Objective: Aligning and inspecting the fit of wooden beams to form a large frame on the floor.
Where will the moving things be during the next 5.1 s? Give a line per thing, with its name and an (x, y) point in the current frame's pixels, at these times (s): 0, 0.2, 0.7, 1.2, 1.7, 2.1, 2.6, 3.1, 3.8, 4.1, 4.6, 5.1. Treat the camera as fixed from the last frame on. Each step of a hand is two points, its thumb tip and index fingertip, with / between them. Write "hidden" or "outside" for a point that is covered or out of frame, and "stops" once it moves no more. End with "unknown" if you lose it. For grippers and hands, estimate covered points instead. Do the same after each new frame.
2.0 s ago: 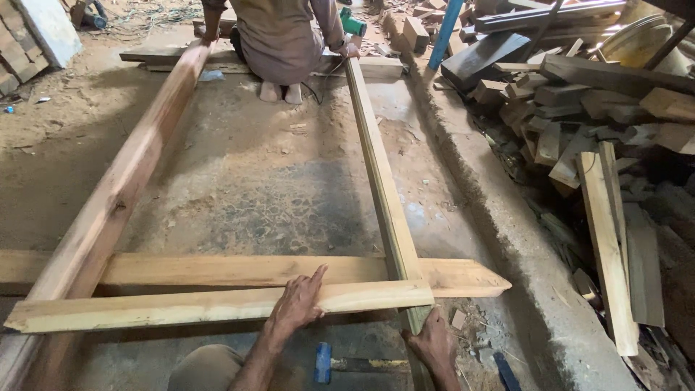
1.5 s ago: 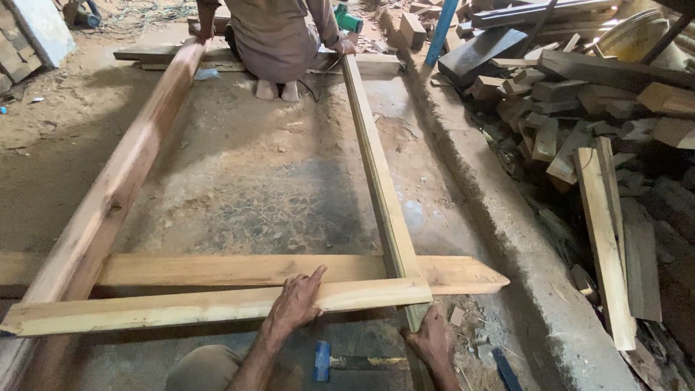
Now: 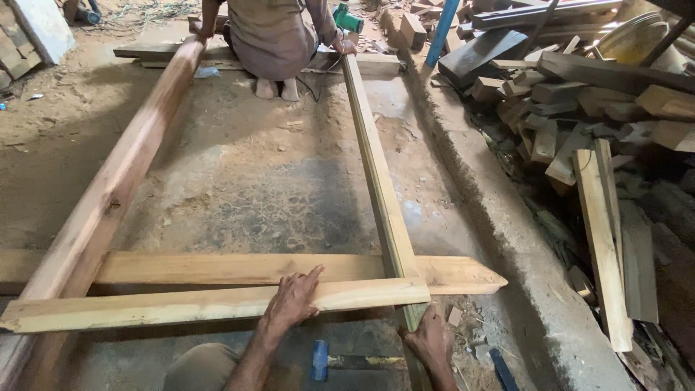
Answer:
left hand: (318, 314)/(320, 265) (311, 313)/(317, 264) (314, 313)/(318, 264) (309, 309)/(313, 265) (311, 312)/(315, 265) (311, 312)/(314, 264) (312, 311)/(316, 264) (290, 253)/(283, 226) (266, 250)/(268, 249) (222, 239)/(229, 224) (282, 247)/(295, 242) (277, 247)/(281, 245)

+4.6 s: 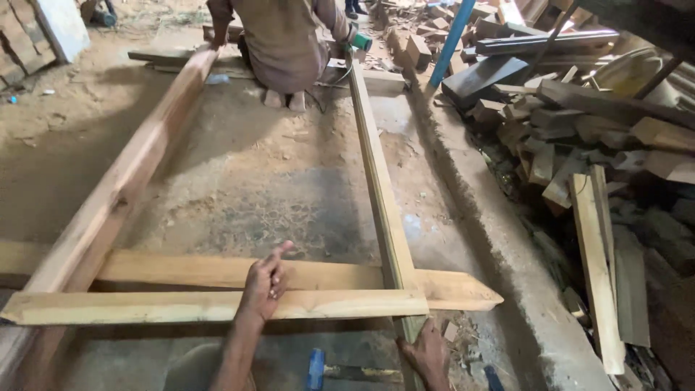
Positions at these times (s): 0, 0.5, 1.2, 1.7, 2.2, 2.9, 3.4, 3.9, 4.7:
left hand: (281, 255)/(294, 251) (276, 255)/(280, 253) (281, 259)/(281, 251) (307, 276)/(299, 255) (316, 316)/(316, 271) stops

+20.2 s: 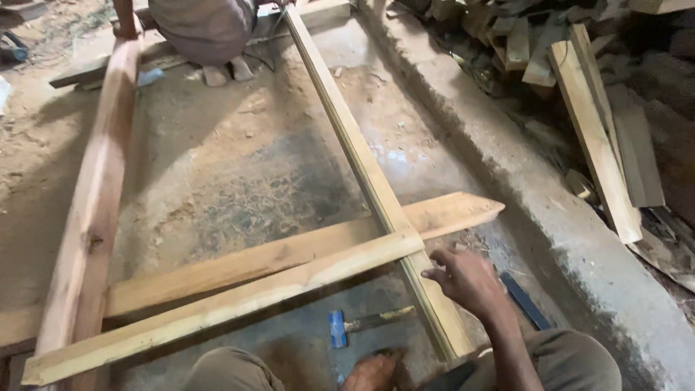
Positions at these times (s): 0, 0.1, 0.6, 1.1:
left hand: (390, 374)/(401, 350) (391, 375)/(402, 351) (383, 357)/(378, 335) (382, 353)/(375, 335)
right hand: (420, 274)/(429, 260) (412, 282)/(413, 263) unknown

